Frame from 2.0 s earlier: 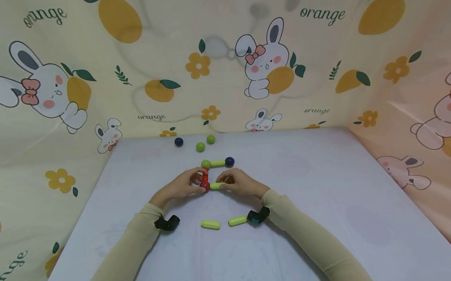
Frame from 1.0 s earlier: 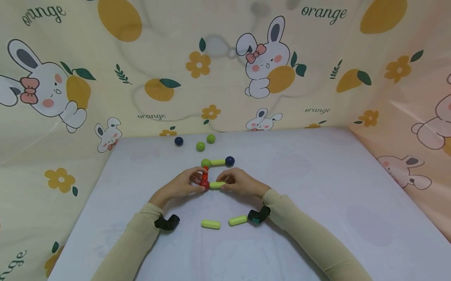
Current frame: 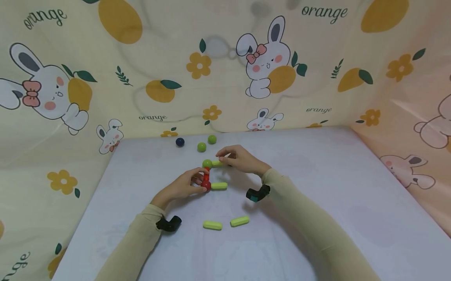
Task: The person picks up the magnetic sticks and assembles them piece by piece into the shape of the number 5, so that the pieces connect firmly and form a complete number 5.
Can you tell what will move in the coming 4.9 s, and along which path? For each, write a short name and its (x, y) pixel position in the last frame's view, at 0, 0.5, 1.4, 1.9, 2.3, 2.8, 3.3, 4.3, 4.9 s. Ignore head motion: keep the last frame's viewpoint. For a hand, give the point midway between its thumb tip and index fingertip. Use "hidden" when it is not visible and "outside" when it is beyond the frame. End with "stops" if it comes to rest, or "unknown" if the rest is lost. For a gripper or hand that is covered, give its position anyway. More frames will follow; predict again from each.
green magnetic ball: (212, 140) (212, 140) (211, 141) (216, 143) (216, 144) (220, 147) (228, 157) (235, 175) (235, 182)
right hand: (222, 158) (218, 142) (215, 142) (218, 144) (218, 144) (222, 149) (230, 156) (237, 176) (238, 182)

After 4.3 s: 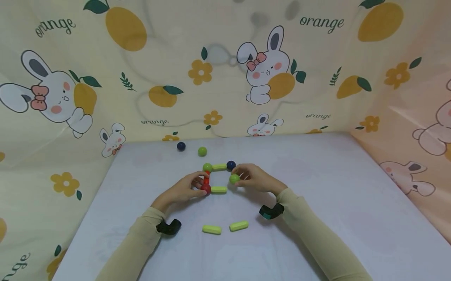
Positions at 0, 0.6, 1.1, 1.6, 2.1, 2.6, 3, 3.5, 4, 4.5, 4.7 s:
green magnetic ball: (235, 179) (234, 185) (233, 188) (233, 188) (232, 188) (232, 188) stops
right hand: (237, 179) (238, 186) (237, 189) (237, 189) (236, 189) (235, 188) (234, 186) (234, 183) (234, 182) (235, 179) (236, 179)

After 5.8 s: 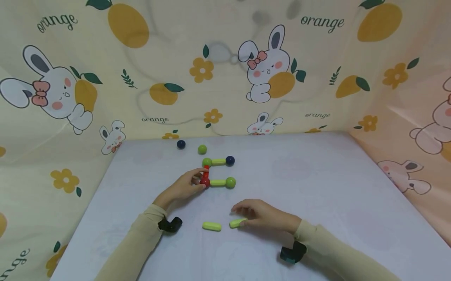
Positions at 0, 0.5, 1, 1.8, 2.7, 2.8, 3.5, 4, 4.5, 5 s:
lime green magnetic stick: (238, 222) (238, 222) (237, 216) (233, 205) (231, 196) stops
right hand: (240, 218) (239, 223) (238, 217) (236, 202) (238, 195) (237, 194) (238, 192) (237, 192) (241, 185) (236, 176)

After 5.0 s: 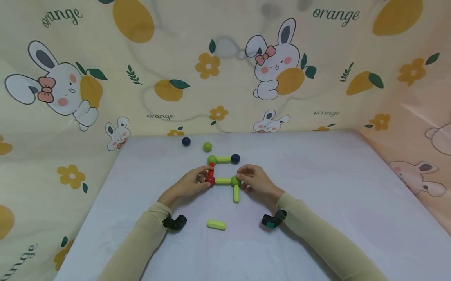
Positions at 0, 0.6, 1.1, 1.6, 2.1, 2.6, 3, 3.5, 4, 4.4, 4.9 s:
green magnetic ball: (207, 147) (207, 147) (207, 147) (207, 147) (207, 147) (207, 147) (208, 147) (203, 147) (204, 145) (211, 148) (222, 160)
left hand: (216, 176) (216, 176) (216, 176) (215, 174) (208, 158) (211, 147) (213, 146) (209, 147) (209, 144) (217, 147) (229, 160)

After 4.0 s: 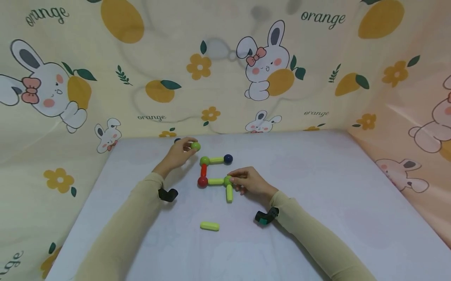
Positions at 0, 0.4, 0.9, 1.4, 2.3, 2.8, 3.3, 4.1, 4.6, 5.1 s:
green magnetic ball: (196, 146) (203, 148) (215, 161) (225, 180) (228, 205) (231, 206) stops
left hand: (201, 145) (209, 147) (221, 161) (230, 180) (235, 205) (234, 204) (235, 203) (223, 200) (216, 210) (217, 222)
right hand: (233, 178) (233, 178) (233, 178) (233, 177) (232, 178) (233, 177) (233, 177) (235, 176) (238, 193) (237, 205)

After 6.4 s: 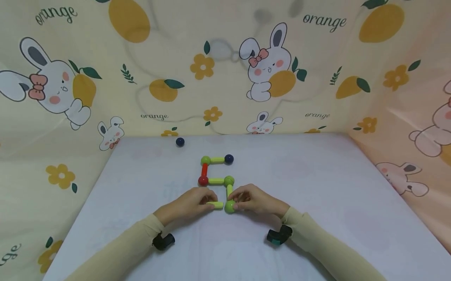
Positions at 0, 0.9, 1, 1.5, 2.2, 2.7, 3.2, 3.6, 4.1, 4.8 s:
left hand: (220, 204) (222, 205) (222, 205) (221, 204) (212, 189) (210, 180) (198, 163) (188, 152) (181, 138) (185, 146)

